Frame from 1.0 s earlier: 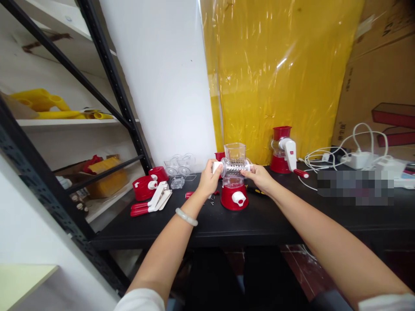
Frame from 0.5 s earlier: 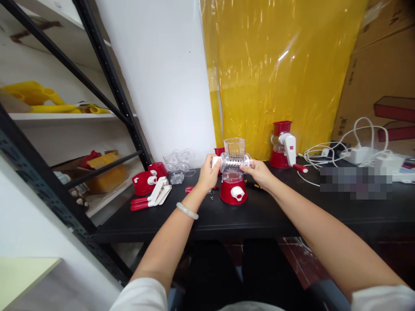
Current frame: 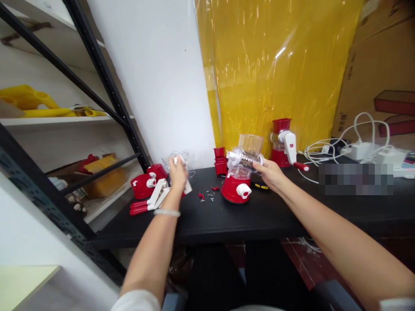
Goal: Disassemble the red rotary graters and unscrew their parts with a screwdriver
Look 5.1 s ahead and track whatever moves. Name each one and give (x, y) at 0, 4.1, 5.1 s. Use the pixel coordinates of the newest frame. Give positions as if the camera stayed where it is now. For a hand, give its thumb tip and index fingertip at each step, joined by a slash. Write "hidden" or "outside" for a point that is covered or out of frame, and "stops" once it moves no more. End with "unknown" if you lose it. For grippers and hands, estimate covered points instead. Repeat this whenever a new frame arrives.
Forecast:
clear plastic grater housing: (246, 156) (233, 165) (269, 158)
red grater base with white knob: (236, 188) (233, 196) (233, 192)
white crank handle with red grip: (184, 180) hidden (184, 201)
left hand: (183, 157)/(185, 159) (224, 191)/(232, 183) (239, 195)/(230, 169)
right hand: (245, 166)/(243, 164) (220, 150)/(224, 137) (276, 136)/(287, 125)

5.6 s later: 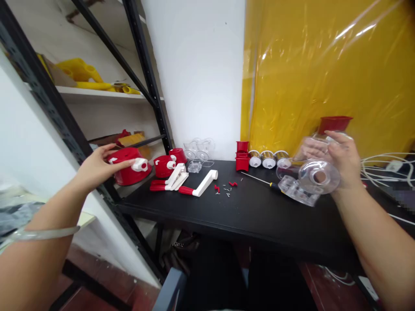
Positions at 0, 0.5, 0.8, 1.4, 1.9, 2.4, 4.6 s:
clear plastic grater housing: (309, 175) (300, 181) (300, 182) (289, 182) (259, 180) (256, 179) (256, 179)
red grater base with white knob: (186, 187) (131, 185) (130, 185) (136, 187) (140, 186) (133, 170) hidden
right hand: (326, 147)/(330, 134) (311, 152)/(313, 141) (312, 152)/(313, 141) (294, 155)/(299, 144) (255, 162)/(261, 147) (256, 167)/(262, 152) (254, 171)/(260, 153)

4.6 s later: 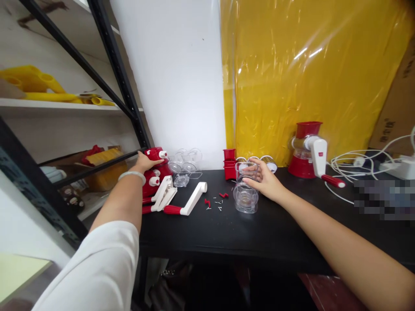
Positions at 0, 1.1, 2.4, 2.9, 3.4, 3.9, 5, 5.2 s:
clear plastic grater housing: (246, 188) (219, 165) (205, 156) (201, 156) stops
black and yellow screwdriver: hidden (265, 191) (259, 184) (254, 191) (252, 189) (252, 189) (267, 172) (266, 171)
red food pusher: (230, 171) (230, 171) (230, 171) (230, 171) (221, 169) (224, 169) (229, 169) (229, 169)
right hand: (244, 180)/(248, 160) (253, 180)/(259, 178) (260, 187)/(267, 186) (244, 181)/(247, 178) (225, 178)/(225, 163) (228, 172)/(226, 166) (273, 178)/(276, 173) (271, 178)/(274, 174)

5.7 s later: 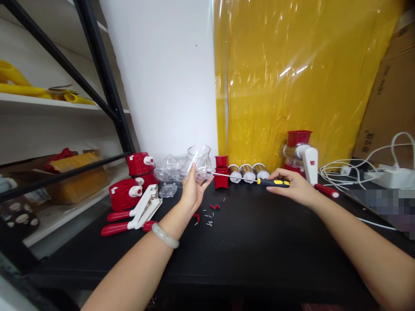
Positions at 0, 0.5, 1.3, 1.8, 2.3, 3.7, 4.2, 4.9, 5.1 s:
clear plastic grater housing: (197, 165) (199, 166) (197, 166) (192, 163) (192, 162) (190, 162) (191, 162) (189, 162) (188, 161)
black and yellow screwdriver: (261, 181) (259, 182) (260, 178) (256, 177) (258, 178) (258, 173) (262, 174) (258, 180) (257, 174)
left hand: (195, 164)/(196, 163) (200, 165)/(198, 167) (198, 167)/(193, 172) (192, 165)/(189, 168) (195, 166)/(189, 168) (194, 167)/(186, 166) stops
right hand: (267, 189)/(270, 184) (265, 189)/(268, 183) (284, 161)/(274, 178) (272, 174)/(275, 178) (283, 164)/(272, 176) (278, 170)/(278, 167) (285, 169)/(281, 164) (279, 164)/(271, 175) (276, 172)/(277, 167)

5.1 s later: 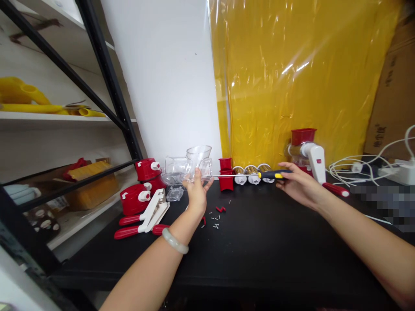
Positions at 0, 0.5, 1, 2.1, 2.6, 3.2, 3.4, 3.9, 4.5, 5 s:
clear plastic grater housing: (193, 165) (193, 166) (193, 165) (195, 166) (198, 165) (197, 165) (199, 166) (214, 169) (206, 168) (206, 170)
black and yellow screwdriver: (261, 175) (262, 175) (262, 175) (265, 175) (267, 174) (266, 174) (269, 176) (274, 181) (278, 174) (272, 176)
left hand: (196, 169)/(190, 169) (197, 169)/(191, 169) (197, 169)/(191, 169) (199, 170)/(193, 169) (202, 171)/(195, 170) (201, 170)/(194, 170) (206, 171)/(195, 172) (227, 181)/(206, 171) (210, 172)/(202, 173) (203, 172)/(206, 171)
right hand: (281, 172)/(282, 167) (279, 172)/(282, 169) (281, 171)/(282, 171) (291, 162)/(284, 168) (288, 162)/(288, 172) (282, 174)/(282, 165) (284, 165)/(284, 170) (285, 168)/(287, 172) (292, 166)/(292, 169) (288, 167)/(287, 170)

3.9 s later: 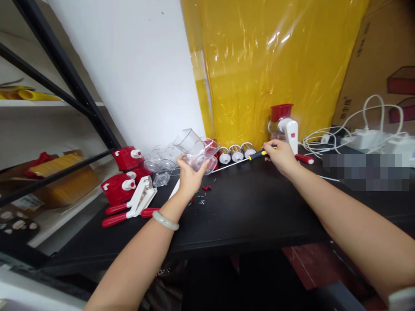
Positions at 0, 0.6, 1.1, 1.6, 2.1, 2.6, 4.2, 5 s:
clear plastic grater housing: (195, 151) (186, 152) (187, 154) (186, 154) (184, 153) (185, 151) (203, 168) (201, 168)
left hand: (208, 162)/(187, 155) (190, 155)/(184, 157) (183, 156)/(187, 154) (184, 156)/(189, 155) (180, 156)/(186, 155) (197, 156)/(177, 155) (214, 173)/(202, 161) (201, 177)/(189, 175)

